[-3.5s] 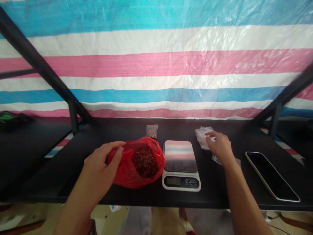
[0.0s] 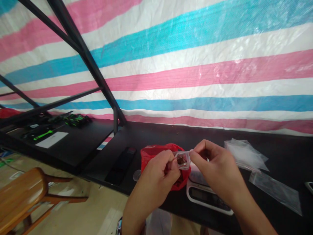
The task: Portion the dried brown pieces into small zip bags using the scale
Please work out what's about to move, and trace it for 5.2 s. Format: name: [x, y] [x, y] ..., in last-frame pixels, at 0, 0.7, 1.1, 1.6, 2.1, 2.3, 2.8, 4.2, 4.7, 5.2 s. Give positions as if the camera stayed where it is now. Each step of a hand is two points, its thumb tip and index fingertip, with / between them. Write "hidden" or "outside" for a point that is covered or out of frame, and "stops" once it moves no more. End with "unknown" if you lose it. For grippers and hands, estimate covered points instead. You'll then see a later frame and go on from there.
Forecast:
red plastic bag of dried brown pieces: [165, 164] [169, 170] [165, 169] [163, 166] [162, 166] [161, 166] [162, 167] [167, 158] stops
small clear zip bag: [182, 160] [169, 150] [161, 154] [155, 149] [158, 154] [156, 153] [160, 153] [265, 154] hidden hidden
left hand: [177, 162]/[172, 173] [159, 161]/[161, 158] [146, 161]/[155, 168] [144, 154]/[149, 161] [145, 154]/[147, 158] [139, 160]/[141, 159] [136, 165]/[146, 161] [190, 165]/[199, 175] [186, 161]/[195, 166] [198, 166]/[198, 174]
right hand: [186, 152]/[194, 160] [175, 147]/[177, 142] [172, 153]/[165, 149] [171, 150]/[161, 150] [170, 149]/[161, 148] [171, 148]/[163, 147] [175, 147]/[169, 145] [266, 154]/[249, 160] unknown

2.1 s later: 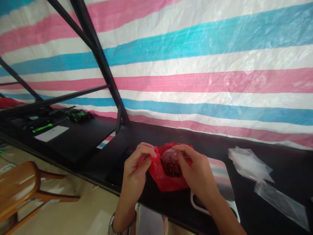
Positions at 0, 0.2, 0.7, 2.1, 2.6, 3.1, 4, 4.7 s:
red plastic bag of dried brown pieces: [170, 168] [168, 169] [169, 170] [174, 161] [174, 161] [174, 161] [171, 162] [165, 167]
small clear zip bag: [170, 156] [169, 155] [173, 154] [258, 160] hidden hidden hidden hidden
left hand: [154, 155]/[156, 159] [147, 160]/[150, 160] [144, 165]/[155, 163] [200, 170]/[210, 181] [195, 165]/[204, 171] [208, 171]/[207, 179] [148, 152]/[154, 149] [146, 168]/[148, 179]
right hand: [178, 152]/[169, 150] [178, 151]/[170, 149] [183, 150]/[177, 148] [276, 165]/[259, 170] unknown

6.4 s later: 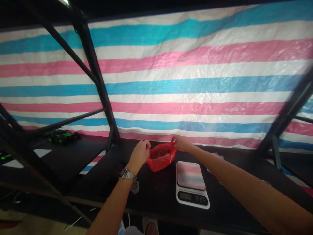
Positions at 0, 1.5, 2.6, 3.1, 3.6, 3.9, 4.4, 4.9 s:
small clear plastic cup: [134, 187] [186, 167] hidden hidden [164, 150] [167, 152] [161, 154] [156, 157]
left hand: [146, 145]/[150, 146] [188, 167]/[187, 164] [156, 161]/[150, 155] [148, 160]/[149, 158] [146, 161]/[142, 155] [156, 157]/[148, 152] [148, 157]/[146, 154] [146, 155]/[145, 155]
right hand: [169, 141]/[171, 138] [220, 202]/[218, 205] [167, 150]/[166, 152] unknown

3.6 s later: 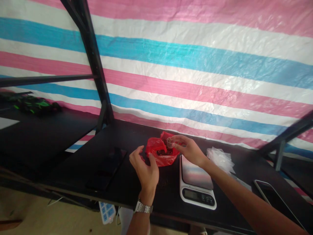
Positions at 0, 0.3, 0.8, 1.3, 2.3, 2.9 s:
small clear plastic cup: [170, 143] [173, 145] [165, 146] [158, 148] [193, 149] [193, 149]
left hand: [148, 153]/[144, 146] [159, 150]/[151, 142] [149, 148]/[146, 143] [147, 145]/[145, 145] [148, 154]/[139, 140] [197, 165]/[207, 162]
right hand: [172, 144]/[169, 140] [170, 146]/[168, 143] [163, 145]/[159, 147] [160, 149]/[155, 147] [206, 149]/[201, 144] [222, 155]/[220, 156]

